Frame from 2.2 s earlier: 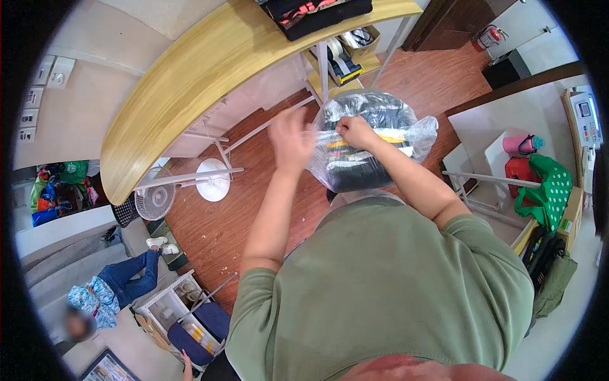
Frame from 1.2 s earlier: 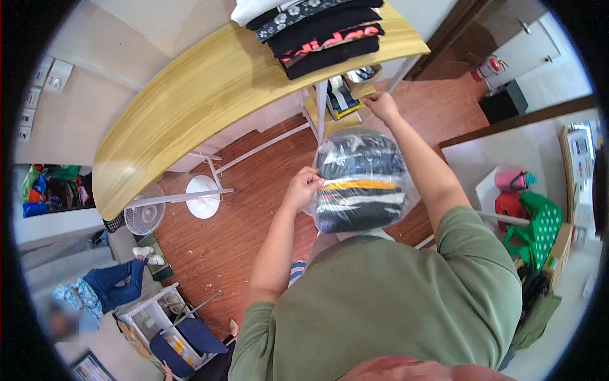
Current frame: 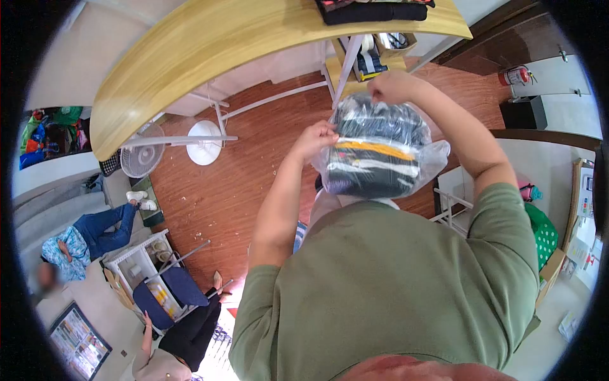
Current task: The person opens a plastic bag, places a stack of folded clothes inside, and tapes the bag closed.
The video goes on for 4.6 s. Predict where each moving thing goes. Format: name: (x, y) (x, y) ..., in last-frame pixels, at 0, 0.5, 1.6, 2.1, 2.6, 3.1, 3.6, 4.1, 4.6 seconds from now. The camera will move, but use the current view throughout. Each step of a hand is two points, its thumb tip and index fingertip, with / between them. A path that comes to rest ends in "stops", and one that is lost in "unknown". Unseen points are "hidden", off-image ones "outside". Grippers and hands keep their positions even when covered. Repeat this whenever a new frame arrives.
clear plastic bag of folded clothes: (375, 148) (372, 152) (378, 146) (374, 178) (362, 187) (286, 169) (85, 91) (83, 67) (105, 50)
left hand: (338, 139)/(337, 140) (338, 140)/(341, 133) (345, 107)/(342, 108) (368, 125)/(375, 120) (348, 117)/(350, 131) (182, 160)/(206, 151) unknown
right hand: (380, 100)/(381, 97) (347, 147)/(343, 134) (384, 178)/(417, 176) (392, 235)/(385, 211) (394, 244)/(386, 231) (392, 145)/(378, 134) (176, 9)/(189, 5) outside (174, 33)/(150, 15)

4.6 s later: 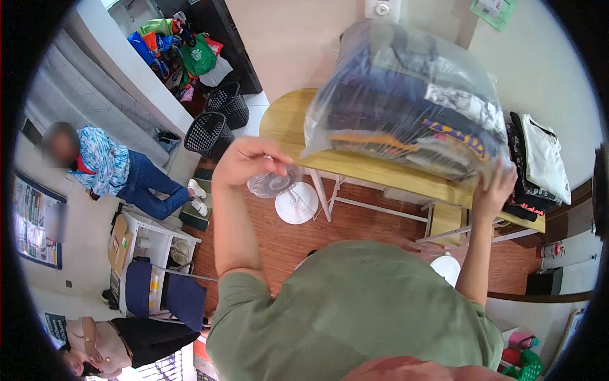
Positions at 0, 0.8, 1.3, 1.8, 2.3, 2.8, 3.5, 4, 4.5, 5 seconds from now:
clear plastic bag of folded clothes: (409, 101) (381, 95) (372, 92) (384, 96) (383, 95) (399, 95) (397, 90) (407, 87) (403, 107) (376, 103)
left hand: (278, 132)/(287, 139) (323, 113)/(326, 117) (309, 110)/(307, 112) (320, 101)/(320, 96) (328, 103)/(322, 104) (328, 106)/(326, 109) (330, 108)/(328, 107) (330, 113)/(324, 106) (315, 114)/(313, 106) (312, 110)/(308, 107)
right hand: (477, 172)/(487, 155) (339, 155)/(332, 124) (322, 137)/(329, 135) (325, 133)/(332, 131) (319, 88)/(321, 86) (315, 96)/(317, 90) (321, 109)/(324, 103) (321, 117)/(323, 113) (458, 253)/(458, 253) (478, 224)/(480, 225)

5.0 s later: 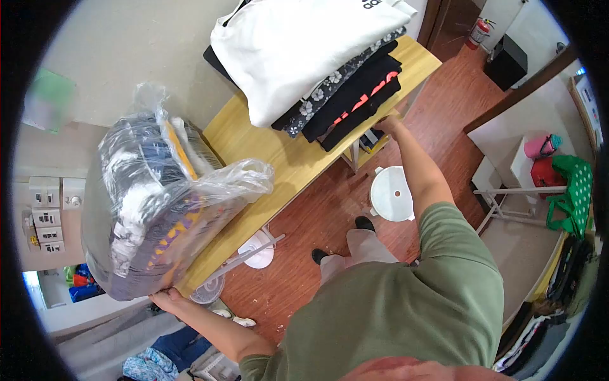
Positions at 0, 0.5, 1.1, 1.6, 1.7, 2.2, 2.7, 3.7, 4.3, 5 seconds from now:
clear plastic bag of folded clothes: (164, 202) (164, 204) (150, 225) (125, 278) (125, 278) (123, 280) (126, 272) (166, 215) (164, 202) (131, 287)
left hand: (146, 284)/(145, 277) (148, 282)/(145, 277) (151, 279)/(149, 279) (152, 277)/(151, 276) (152, 280)/(149, 277) (150, 279)/(132, 274) (156, 279)/(135, 274) (157, 293)/(153, 275) (159, 298)/(154, 275) (156, 291)/(146, 280)
right hand: (370, 125)/(375, 120) (388, 139)/(390, 141) (236, 288)/(220, 290) (137, 295)/(142, 292) (136, 291)/(143, 290) (140, 294)/(143, 293) (154, 295)/(157, 296) (374, 124)/(377, 117) (392, 146)/(390, 140) (159, 318)/(154, 316)

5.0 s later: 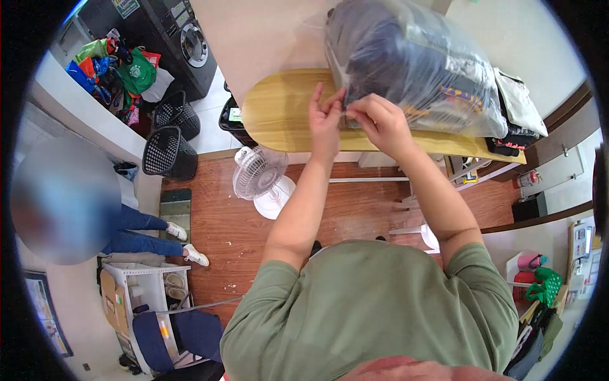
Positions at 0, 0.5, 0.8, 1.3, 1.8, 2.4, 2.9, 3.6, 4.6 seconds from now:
clear plastic bag of folded clothes: (409, 69) (392, 63) (397, 62) (411, 72) (407, 70) (455, 83) (454, 85) (470, 89) (470, 91)
left hand: (338, 103)/(323, 86) (357, 109)/(333, 82) (359, 103)/(338, 78) (358, 115)/(333, 86) (333, 103)/(307, 92) (474, 145)/(481, 122) (475, 136)/(476, 132) (476, 134)/(478, 135) (493, 125)/(495, 122)
right hand: (358, 117)/(357, 109) (343, 89)/(353, 95) (351, 98)/(362, 93) (441, 118)/(440, 121) (453, 126)/(449, 118) (484, 143)/(483, 136) (480, 138)/(478, 137) (484, 142)/(478, 137) (491, 141)/(489, 134)

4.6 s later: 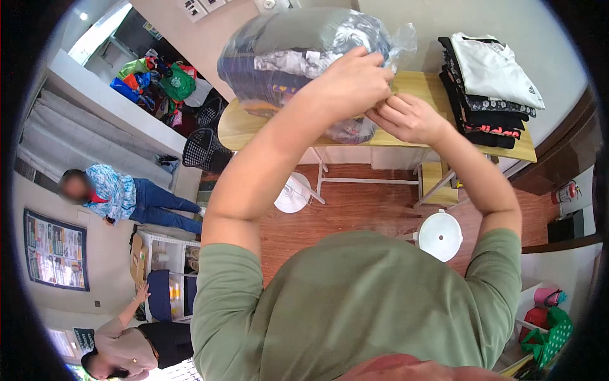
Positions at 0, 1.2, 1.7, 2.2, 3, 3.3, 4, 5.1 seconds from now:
clear plastic bag of folded clothes: (306, 70) (315, 66) (314, 70) (309, 68) (317, 65) (362, 66) (381, 59) (314, 71)
left hand: (370, 95)/(376, 91) (358, 112)/(362, 105) (363, 106)/(364, 101) (358, 99)/(360, 94) (354, 95)/(370, 62) (347, 93)/(373, 47) (352, 92)/(377, 41) (345, 90)/(365, 41)
right hand: (387, 117)/(372, 108) (376, 107)/(377, 107) (363, 114)/(366, 108) (362, 107)/(362, 104) (366, 109)/(376, 110) (453, 178)/(455, 178) (472, 181)/(472, 182) (356, 116)/(367, 106)

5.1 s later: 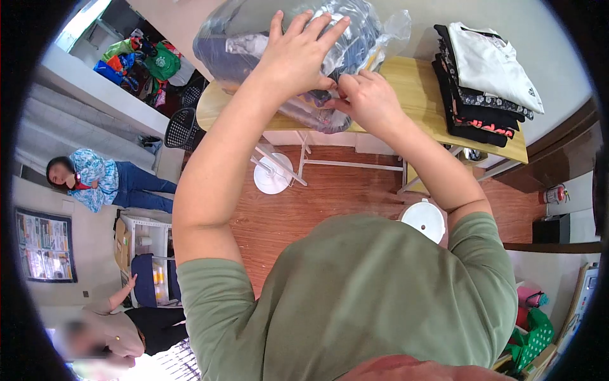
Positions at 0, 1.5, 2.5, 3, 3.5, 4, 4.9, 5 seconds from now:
clear plastic bag of folded clothes: (290, 52) (367, 46) (284, 53) (290, 51) (294, 54) (254, 93) (269, 51) (266, 49)
left hand: (324, 74)/(350, 21) (335, 82)/(356, 20) (309, 78)/(337, 26) (308, 89)/(338, 29) (307, 137)/(287, 132) (177, 165)/(185, 147) (291, 130)/(289, 115) (333, 134)/(339, 116)
right hand: (335, 102)/(347, 92) (457, 178)/(457, 180) (328, 90)/(342, 83) (336, 87)/(369, 79) (373, 42)/(363, 46) (357, 97)/(354, 92) (347, 98)/(353, 93) (351, 93)/(356, 82)

